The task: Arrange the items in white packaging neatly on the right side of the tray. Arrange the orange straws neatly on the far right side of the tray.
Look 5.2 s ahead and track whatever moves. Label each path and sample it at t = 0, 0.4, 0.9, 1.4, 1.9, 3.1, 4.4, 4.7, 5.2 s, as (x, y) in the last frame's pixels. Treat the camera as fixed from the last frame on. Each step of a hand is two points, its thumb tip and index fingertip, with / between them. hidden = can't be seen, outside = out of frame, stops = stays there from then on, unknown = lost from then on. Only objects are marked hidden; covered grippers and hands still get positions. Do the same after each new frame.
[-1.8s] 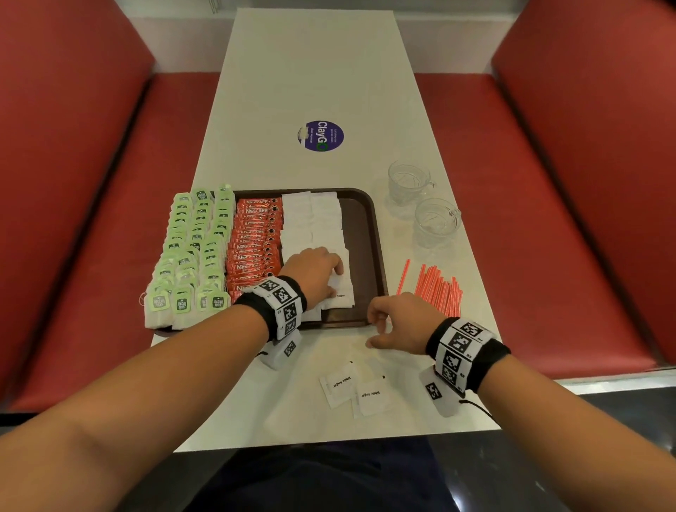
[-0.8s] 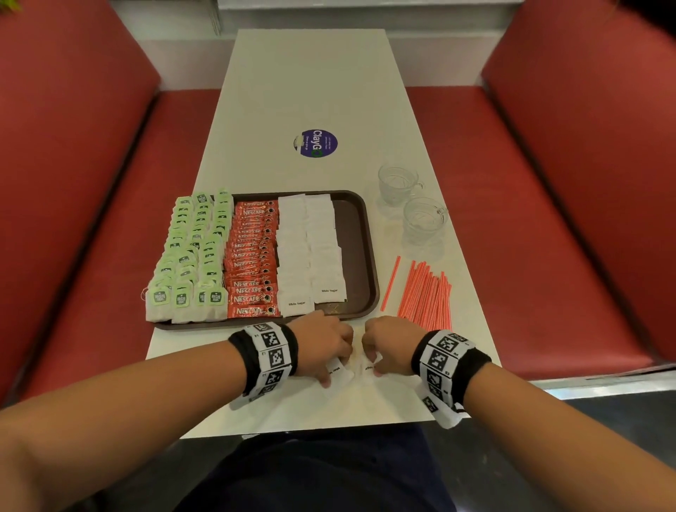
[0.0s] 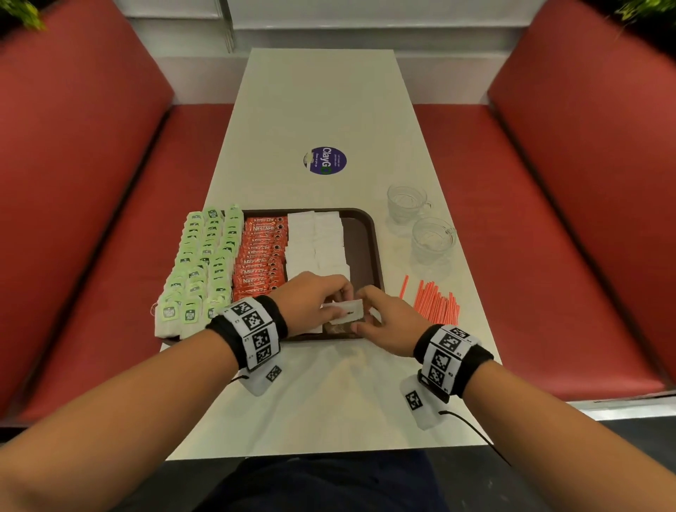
white sugar packet: (374, 315) (374, 294) (367, 292) (352, 289) (342, 313) (333, 329) stops
bunch of orange straws: hidden hidden hidden hidden hidden hidden (442, 318) (449, 288) (431, 261)
bunch of orange straws: (436, 305) (436, 305) (436, 305) (436, 305) (436, 305) (431, 332) (417, 349) (407, 351) (407, 351)
left hand: (345, 311)/(350, 302) (340, 302)/(341, 287) (342, 323)/(344, 308) (356, 291)/(355, 282) (344, 317)/(345, 300) (453, 330)/(415, 302) (423, 325)/(417, 319) (430, 297)/(414, 297) (443, 280)/(416, 265)
right hand: (354, 322)/(357, 311) (364, 295)/(368, 288) (367, 290)/(369, 292) (353, 288)/(354, 292) (383, 301)/(386, 287) (453, 324)/(428, 281) (445, 318)/(444, 316) (436, 295)/(436, 287) (416, 243)/(422, 260)

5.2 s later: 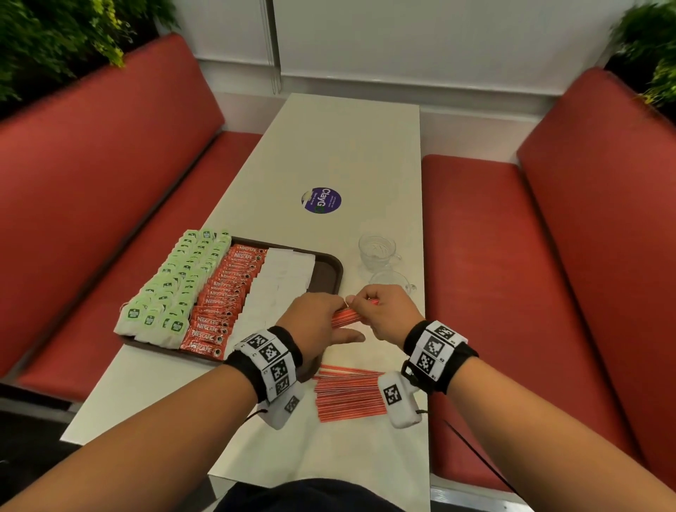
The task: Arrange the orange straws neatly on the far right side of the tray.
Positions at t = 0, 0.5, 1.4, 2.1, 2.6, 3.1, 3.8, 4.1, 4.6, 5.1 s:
bunch of orange straws: (346, 315) (332, 300) (314, 288) (325, 293) (318, 285) stops
bunch of orange straws: (350, 393) (350, 393) (350, 393) (350, 393) (350, 393) (361, 397) (359, 390) (362, 380) (354, 335) (332, 307)
left hand: (365, 334)/(349, 315) (332, 282)/(324, 306) (320, 293)/(305, 293) (324, 288)/(316, 281) (347, 303)/(337, 294) (350, 415)/(342, 375) (343, 387)/(342, 383) (347, 383)/(345, 382) (355, 344)/(340, 330) (329, 274)/(324, 288)
right hand: (348, 294)/(353, 311) (334, 280)/(340, 301) (325, 324)/(334, 326) (323, 330)/(330, 329) (342, 356)/(350, 332) (371, 412)/(366, 378) (381, 397)/(373, 389) (380, 385)/(373, 381) (355, 319)/(365, 341) (344, 288)/(353, 313)

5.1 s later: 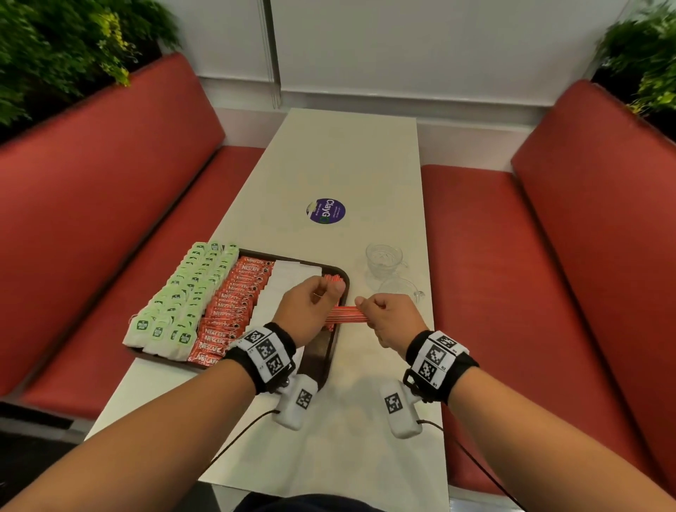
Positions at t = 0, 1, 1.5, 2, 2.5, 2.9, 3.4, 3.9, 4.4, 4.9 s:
bunch of orange straws: (345, 315) (315, 347) (323, 369) (325, 364) (342, 279) stops
brown tray of packets: (245, 314) (245, 314) (245, 314) (245, 314) (248, 318) (250, 317) (265, 291) (276, 258) (282, 246) (279, 244)
left hand: (345, 282)/(338, 297) (315, 350)/(302, 355) (324, 348)/(309, 342) (317, 369)/(307, 347) (225, 340)/(217, 278) (166, 366)/(156, 295) (194, 338)/(180, 277) (216, 297)/(197, 246) (224, 285)/(207, 236) (340, 263)/(334, 220)
right hand: (357, 296)/(367, 321) (333, 326)/(340, 328) (332, 352)/(337, 344) (331, 352)/(336, 341) (301, 357)/(338, 309) (283, 400)/(326, 321) (306, 358)/(342, 296) (317, 313)/(350, 269) (320, 299)/(354, 259) (373, 291)/(392, 255)

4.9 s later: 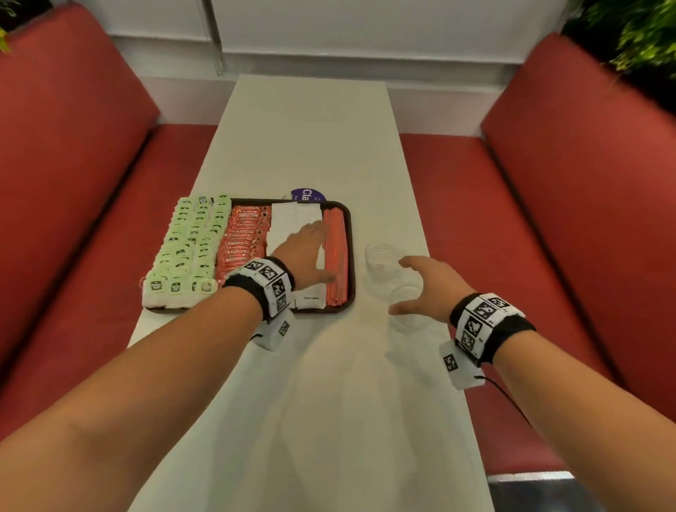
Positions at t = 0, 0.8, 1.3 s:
clear glass cup: (383, 262) (376, 227) (371, 219)
clear glass cup: (408, 305) (384, 270) (373, 261)
left hand: (341, 277)/(325, 222) (378, 242)/(364, 207) (372, 234)/(359, 196)
right hand: (389, 311)/(402, 261) (382, 292)/(392, 248) (371, 281)/(382, 245)

